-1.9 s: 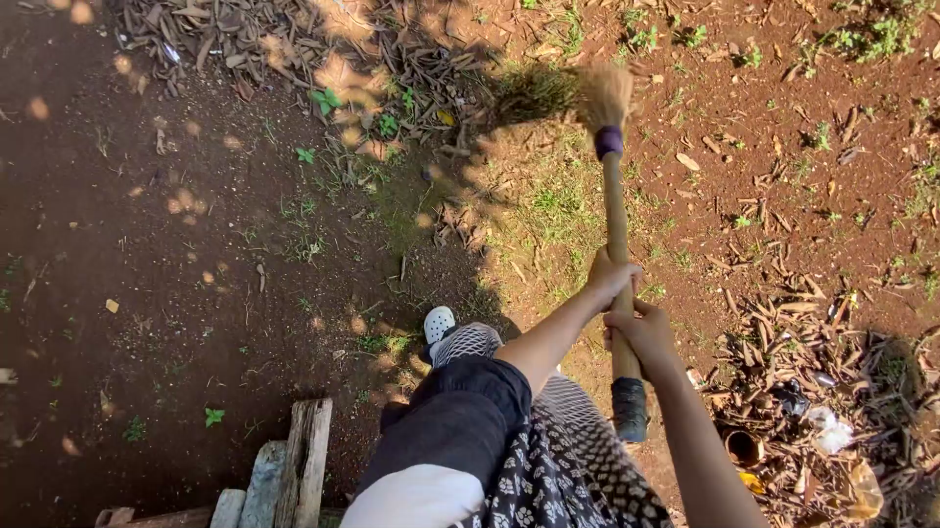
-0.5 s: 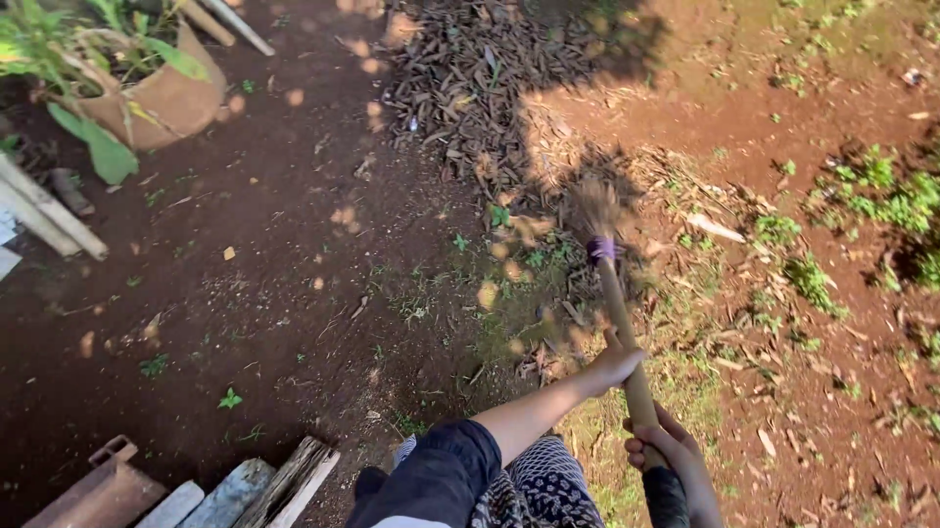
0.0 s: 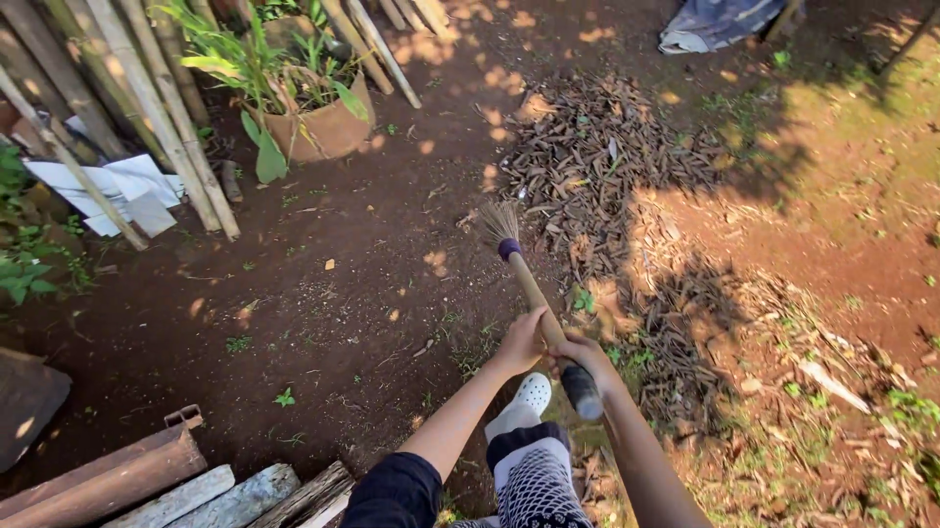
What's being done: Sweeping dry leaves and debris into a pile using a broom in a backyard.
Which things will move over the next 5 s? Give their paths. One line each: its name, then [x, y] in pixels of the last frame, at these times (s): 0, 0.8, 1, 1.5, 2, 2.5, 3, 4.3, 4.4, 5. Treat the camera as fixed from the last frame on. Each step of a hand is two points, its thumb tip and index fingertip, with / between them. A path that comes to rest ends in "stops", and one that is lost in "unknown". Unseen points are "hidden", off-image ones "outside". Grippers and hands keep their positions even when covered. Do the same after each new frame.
stick broom with wooden handle: [532, 293] [492, 200] [486, 199] [424, 126] [419, 136] [484, 83] outside outside outside outside
left hand: [543, 343]/[549, 307] [515, 215]/[517, 212] [510, 212]/[509, 209] [437, 136]/[447, 135] [440, 184]/[439, 164] [498, 100]/[515, 107] [475, 45]/[475, 41] [448, 33]/[454, 22] [445, 53]/[449, 47] [506, 12]/[506, 11]
right hand: [549, 350]/[549, 343] [544, 157]/[515, 153] [483, 155]/[491, 160] [414, 113]/[418, 113] [403, 148]/[409, 130] [475, 56]/[475, 58] outside outside outside outside

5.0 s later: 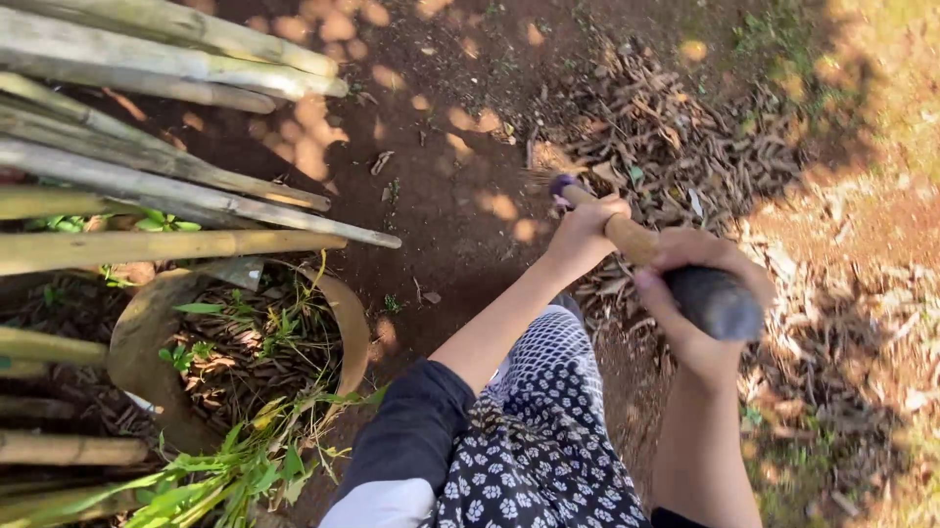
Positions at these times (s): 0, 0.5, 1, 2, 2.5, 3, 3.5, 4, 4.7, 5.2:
stick broom with wooden handle: [605, 220] [382, 231] [473, 169] [456, 141] [519, 51] [427, 115] [598, 71] [519, 50] [813, 104] [731, 219]
left hand: [634, 231]/[632, 228] [411, 237]/[406, 218] [524, 194]/[521, 187] [489, 171]/[490, 173] [554, 111]/[546, 108] [459, 157]/[455, 161] [621, 139]/[623, 143] [530, 98]/[519, 99] [806, 170]/[794, 185] [663, 272]/[674, 277]
right hand: [633, 273]/[663, 267] [397, 291]/[403, 277] [449, 202]/[453, 183] [448, 200]/[438, 173] [518, 120]/[545, 108] [440, 103]/[451, 95] [571, 83]/[586, 92] [511, 63]/[522, 51] [725, 79]/[725, 88] [688, 123]/[680, 132]

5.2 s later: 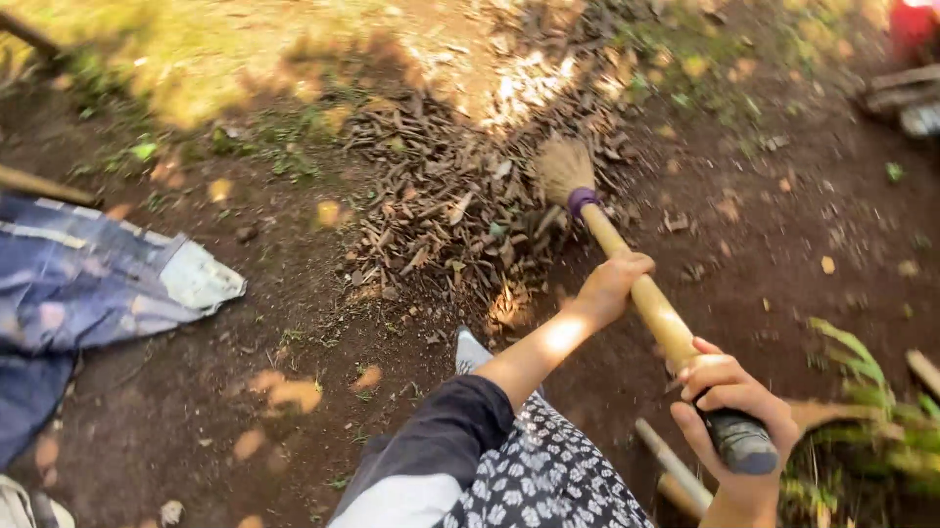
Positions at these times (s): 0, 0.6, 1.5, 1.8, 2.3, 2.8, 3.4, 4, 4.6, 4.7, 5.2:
stick broom with wooden handle: [627, 268] [572, 432] [512, 306] [559, 426] [556, 420] [502, 291] [468, 369] [448, 246] [373, 271] [400, 279] [487, 260]
left hand: [630, 288]/[647, 282] [569, 473]/[581, 478] [498, 338]/[510, 343] [537, 441]/[546, 450] [553, 440]/[554, 438] [488, 311]/[498, 313] [472, 397]/[473, 397] [469, 281]/[473, 277] [402, 304]/[411, 302] [432, 316]/[440, 310] [511, 289]/[522, 289]
right hand: [681, 403]/[702, 411] [507, 484]/[516, 502] [442, 434]/[444, 439] [465, 475]/[482, 475] [480, 453]/[489, 455] [420, 370]/[426, 367] [380, 371]/[382, 372] [350, 339]/[352, 343] [342, 317]/[351, 321] [359, 318]/[367, 326] [494, 343]/[506, 349]

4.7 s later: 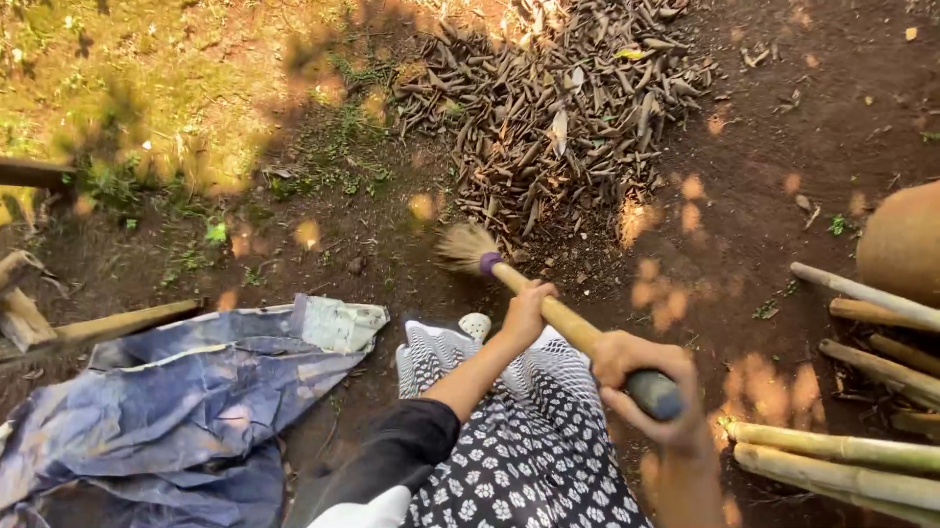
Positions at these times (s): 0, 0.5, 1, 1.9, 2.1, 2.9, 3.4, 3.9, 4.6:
stick broom with wooden handle: [535, 296] [641, 231] [574, 273] [590, 221] [540, 288] [577, 283] [632, 228] [547, 396] [677, 151]
left hand: [550, 311]/[557, 300] [636, 246]/[653, 241] [581, 268]/[589, 254] [624, 215]/[624, 220] [578, 280]/[581, 262] [564, 231]/[564, 231] [648, 184]/[612, 161] [520, 358]/[524, 350] [673, 147]/[686, 139]
right hand: [603, 388]/[616, 392] [819, 349]/[836, 349] [938, 271]/[932, 247] [867, 287]/[874, 269] unknown

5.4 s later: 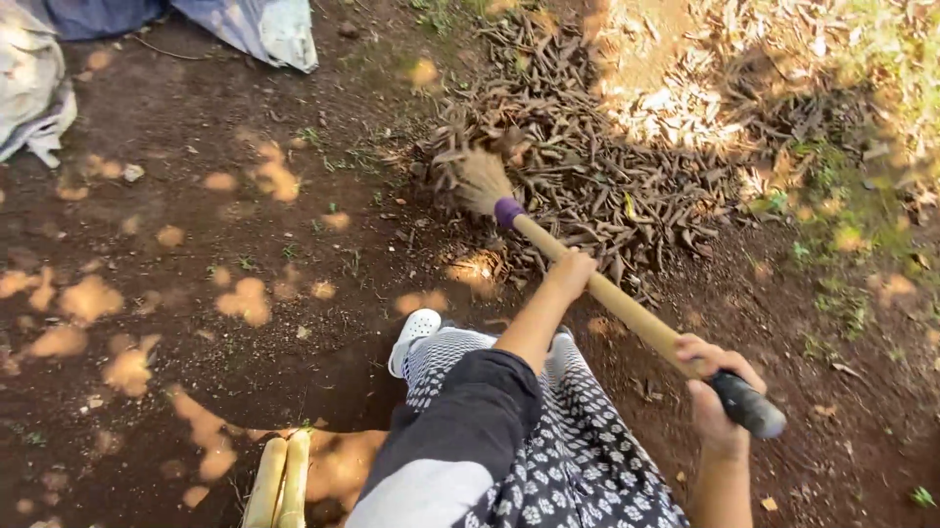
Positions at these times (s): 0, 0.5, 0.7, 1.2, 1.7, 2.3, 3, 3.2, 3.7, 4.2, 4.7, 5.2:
stick broom with wooden handle: [573, 265] [403, 309] [463, 262] [501, 257] [355, 315] [425, 243] [290, 269] [338, 199] [343, 247] [335, 222] [399, 238] [387, 237]
pile of dry brown leaves: [580, 169] [506, 191] [495, 194] [502, 194] [481, 204] [449, 203] [413, 214] [411, 206] [411, 205] [434, 226] [455, 211] [489, 223]
left hand: [591, 285]/[592, 283] [426, 301]/[429, 293] [486, 253]/[491, 257] [526, 251]/[526, 267] [381, 313]/[387, 294] [454, 229]/[456, 236] [345, 248]/[346, 250] [389, 188]/[387, 188] [388, 237]/[386, 248] [389, 211]/[392, 216] [440, 233]/[433, 226] [429, 228]/[428, 218]
right hand: [693, 382]/[700, 369] [500, 362]/[509, 350] [571, 375]/[579, 358] [565, 368]/[570, 360] [441, 368]/[441, 357] [477, 333]/[476, 323] [386, 336]/[379, 326] [396, 296]/[394, 288] [405, 301]/[398, 287] [410, 301]/[394, 272] [443, 302]/[442, 289] [469, 313]/[466, 290]

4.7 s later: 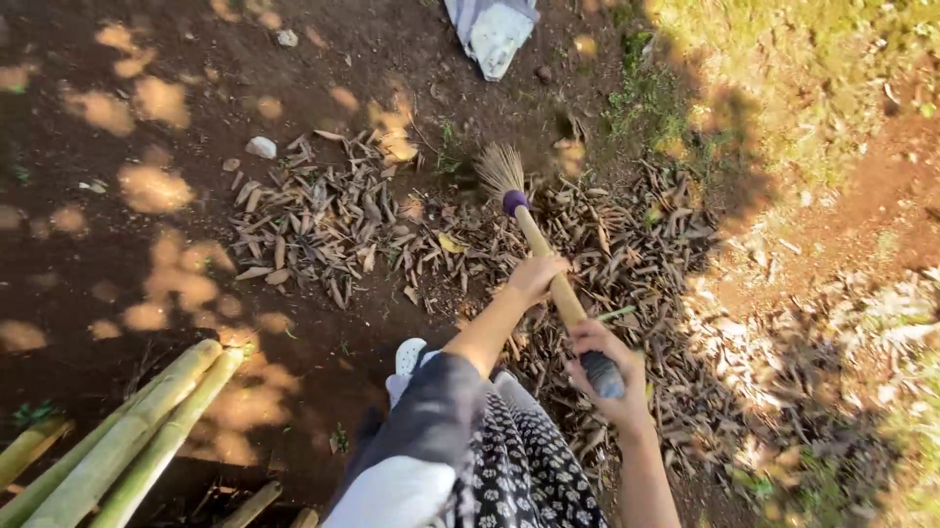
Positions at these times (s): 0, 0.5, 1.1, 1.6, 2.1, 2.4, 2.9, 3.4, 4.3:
stick broom with wooden handle: [548, 265] [561, 263] [513, 278] [473, 302] [503, 329] [410, 318] [456, 300] [362, 321] [395, 321]
pile of dry brown leaves: [595, 279] [631, 325] [604, 297] [576, 344] [548, 301] [538, 307] [531, 284] [535, 297] [560, 303]
left hand: [566, 285]/[565, 275] [571, 276]/[580, 269] [528, 287]/[528, 286] [513, 302]/[514, 303] [542, 339]/[536, 345] [450, 314]/[448, 314] [496, 320]/[496, 324] [407, 330]/[401, 332] [431, 329]/[426, 333]
right hand: [566, 359]/[576, 348] [628, 406]/[649, 386] [539, 379]/[552, 363] [567, 453]/[569, 431] [498, 444]/[512, 435] [412, 425]/[426, 425] [415, 474]/[431, 479] [336, 469]/[343, 474] [376, 463]/[382, 464]

